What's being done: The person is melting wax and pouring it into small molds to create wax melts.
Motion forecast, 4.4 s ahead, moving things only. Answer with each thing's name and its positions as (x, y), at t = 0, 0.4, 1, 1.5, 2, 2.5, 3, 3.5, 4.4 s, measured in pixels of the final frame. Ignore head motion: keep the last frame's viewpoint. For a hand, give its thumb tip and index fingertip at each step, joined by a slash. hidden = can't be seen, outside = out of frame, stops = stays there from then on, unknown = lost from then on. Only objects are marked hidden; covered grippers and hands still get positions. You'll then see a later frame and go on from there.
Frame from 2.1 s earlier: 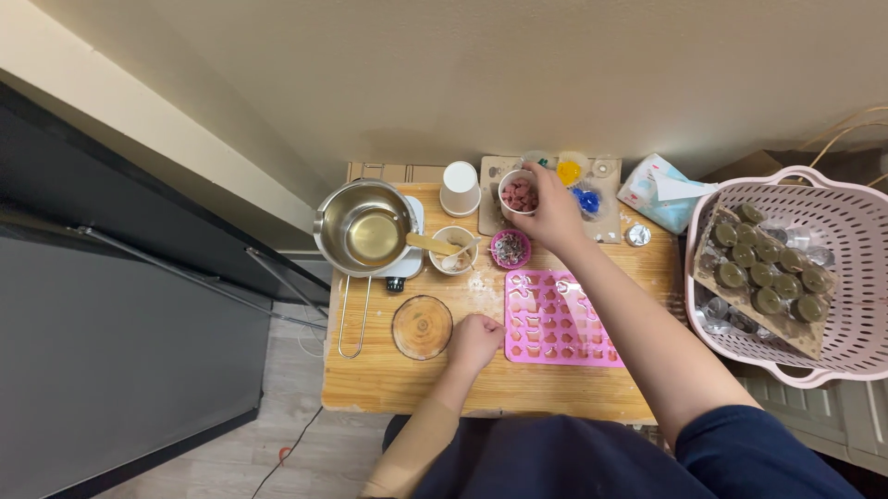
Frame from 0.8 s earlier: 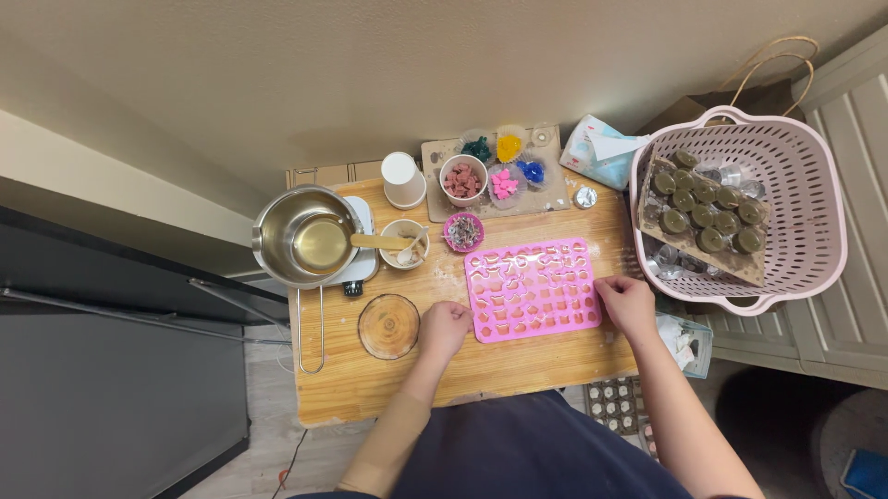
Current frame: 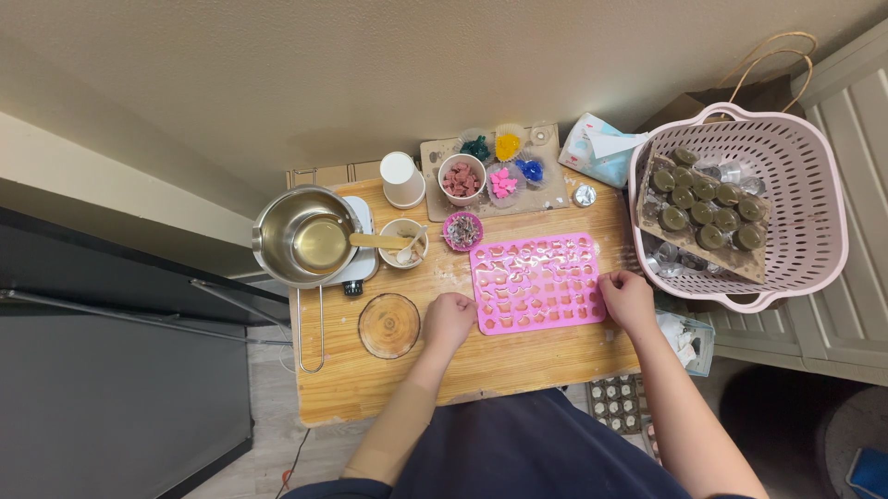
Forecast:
pink silicone mold: (538, 283) (543, 277) (541, 268) (544, 261) (545, 261) (545, 258) (544, 253) (545, 238) (545, 238)
wax-stained cardboard sheet: (702, 216) (702, 216) (702, 216) (702, 216) (702, 216) (702, 216) (702, 216) (702, 216) (741, 204)
left hand: (476, 305)/(471, 308) (480, 300)/(477, 303) (482, 291)/(477, 294) (483, 284)/(478, 287) (484, 284)/(478, 287) (483, 281)/(479, 284) (484, 274)/(480, 278) (479, 276)/(477, 279) (661, 202)/(631, 202)
right hand: (601, 277)/(605, 282) (604, 270)/(609, 276) (605, 260)/(608, 267) (611, 259)/(615, 259) (582, 310)/(614, 277) (581, 303)/(612, 274) (582, 296)/(614, 269) (609, 301)/(633, 278) (723, 294)/(712, 285)

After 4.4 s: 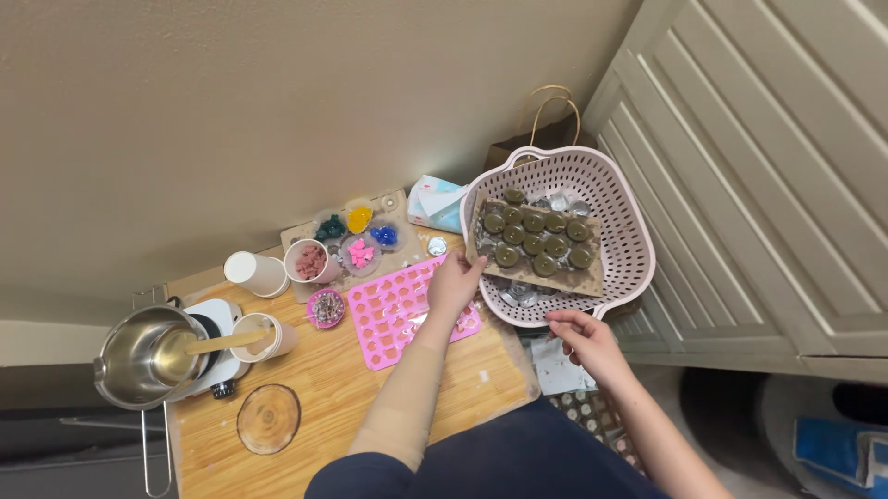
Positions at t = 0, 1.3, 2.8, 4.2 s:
wax-stained cardboard sheet: (538, 247) (548, 251) (550, 234) (532, 278)
left hand: (484, 259)/(467, 262) (497, 268)/(497, 280) (511, 213)/(512, 233) (526, 303)/(505, 300)
right hand: (555, 326)/(548, 319) (590, 270)/(575, 266) (573, 250)/(578, 231) (565, 285)/(567, 275)

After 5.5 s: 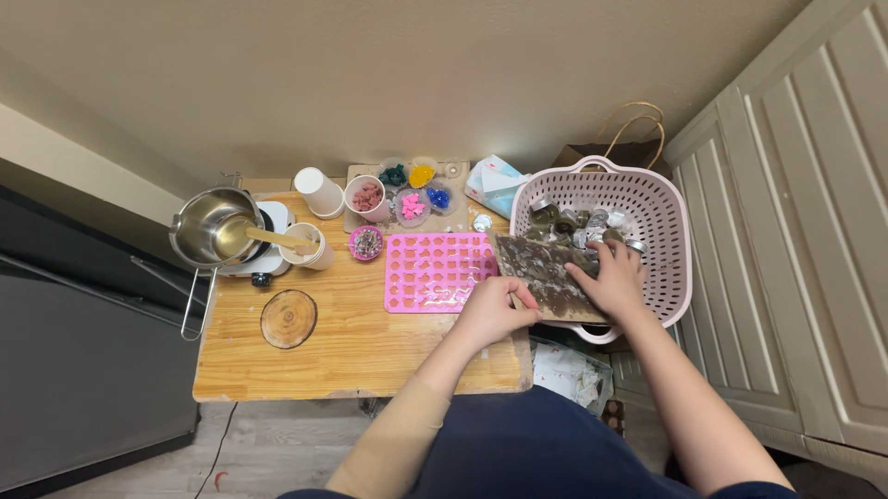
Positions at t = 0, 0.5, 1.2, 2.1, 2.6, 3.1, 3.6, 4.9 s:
wax-stained cardboard sheet: (552, 280) (553, 272) (539, 264) (414, 291) (386, 314) (395, 313) (396, 315) (384, 320)
aluminum tealight cup: hidden hidden hidden hidden hidden (620, 225) (467, 268) (302, 346)
left hand: (537, 318)/(529, 312) (536, 316)/(530, 308) (506, 309)/(498, 303) (365, 354)/(322, 298) (340, 386)/(299, 342) (348, 377)/(318, 333) (346, 372)/(326, 332) (326, 369)/(314, 337)
right hand: (573, 268)/(592, 245) (583, 254)/(594, 237) (595, 256)/(600, 242) (614, 223)/(633, 205) (615, 215)/(629, 212) (628, 220)/(623, 223) (489, 261)/(492, 259) (584, 248)/(590, 243)

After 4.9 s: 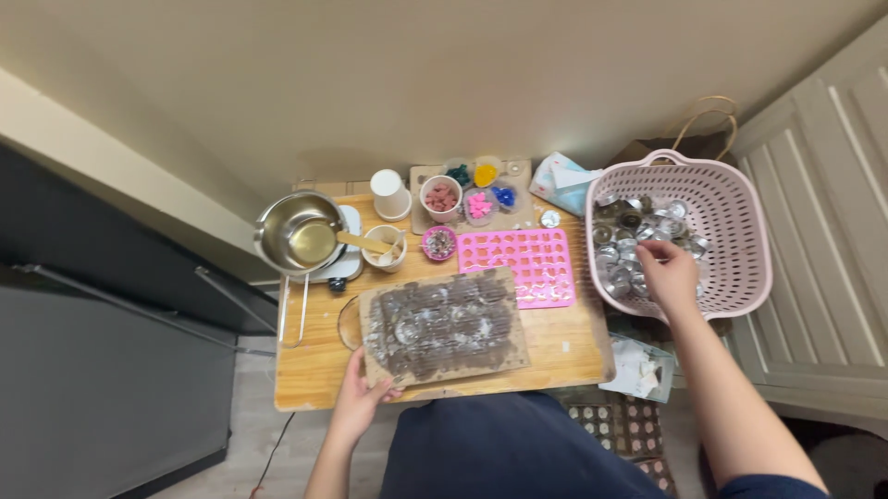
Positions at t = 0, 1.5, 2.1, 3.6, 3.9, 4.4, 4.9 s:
wax-stained cardboard sheet: (444, 327) (443, 343) (450, 335) (456, 370) stops
aluminum tealight cup: (407, 331) (407, 331) (407, 331) (407, 331) (401, 379) (420, 366) (413, 360)
aluminum tealight cup: hidden (664, 228) (445, 331) (454, 367) (449, 367) (472, 359) (466, 356)
left hand: (388, 379)/(372, 347) (395, 400)/(373, 368) (402, 390)/(380, 358) (404, 408)/(381, 394) (421, 393)/(402, 356) (436, 378)/(421, 344) (309, 321)/(269, 305)
right hand: (639, 249)/(644, 245) (679, 222)/(685, 224) (455, 327)/(465, 327) (504, 352)/(523, 356) (441, 387)/(448, 354) (466, 373)/(476, 343) (428, 284)/(436, 264)

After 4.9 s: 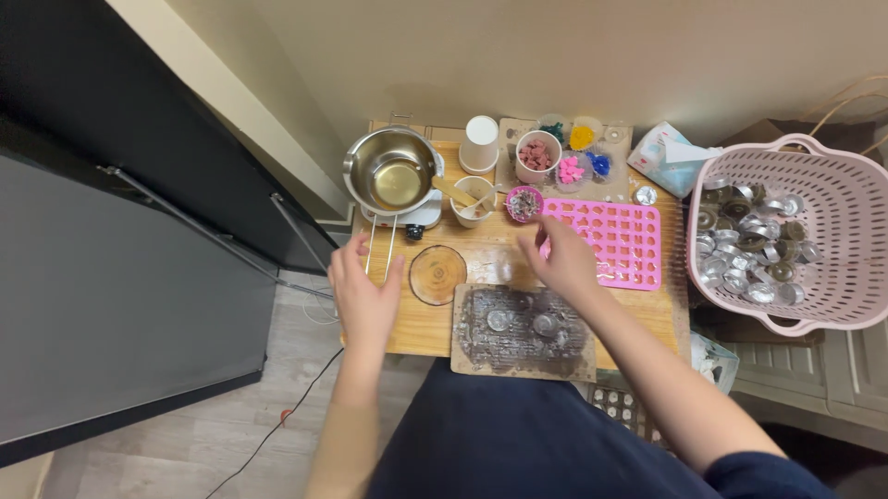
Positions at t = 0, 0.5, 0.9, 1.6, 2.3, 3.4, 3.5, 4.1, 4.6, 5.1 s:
steel melting pot with wire handle: (391, 172) (393, 168) (393, 169) (385, 217) (407, 270) (450, 310) (452, 315) (450, 318) (442, 315) (430, 314)
small white plastic spoon: (480, 202) (484, 195) (481, 195) (442, 225) (442, 271) (480, 313) (482, 316) (477, 319) (488, 314) (511, 312)
left hand: (401, 258)/(365, 234) (397, 238)/(406, 239) (401, 225)/(404, 243) (399, 291)/(402, 314) (418, 347)/(421, 372) (460, 380)/(463, 403) (464, 384)/(466, 401) (468, 384)/(469, 397) (460, 380)/(463, 398) (451, 377)/(452, 395)
right hand: (521, 241)/(530, 221) (499, 190)/(504, 189) (497, 187)/(504, 185) (475, 227)/(479, 220) (476, 275)/(489, 276) (513, 310)/(520, 309) (515, 310)/(521, 312) (508, 309)/(515, 317) (527, 308)/(525, 310) (547, 309)/(550, 316)

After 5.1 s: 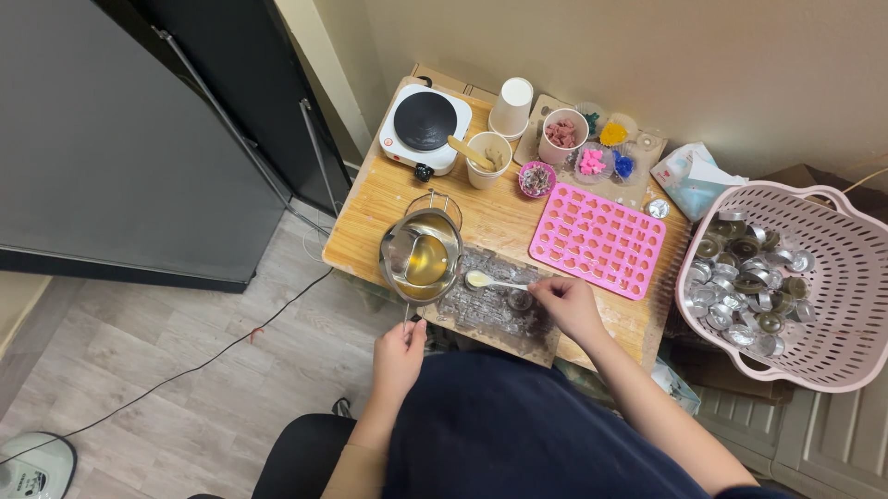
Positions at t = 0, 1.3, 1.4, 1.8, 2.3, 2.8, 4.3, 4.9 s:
steel melting pot with wire handle: (422, 256) (434, 262) (436, 263) (441, 265) (440, 264) (428, 259) (447, 261) (495, 268)
small white plastic spoon: (498, 283) (482, 264) (480, 264) (467, 271) (464, 277) (485, 279) (518, 274) (521, 273)
left hand: (423, 321)/(419, 340) (431, 328)/(424, 346) (433, 329)/(427, 346) (436, 330)/(430, 347) (435, 329)/(426, 349) (427, 324)/(418, 343) (441, 328)/(436, 341) (479, 333)/(470, 346)
right hand: (533, 288)/(534, 297) (511, 274)/(515, 274) (507, 273)/(511, 272) (498, 270)/(502, 276) (499, 274)/(498, 283) (522, 278)/(523, 294) (556, 284)/(557, 283) (557, 284)/(560, 284)

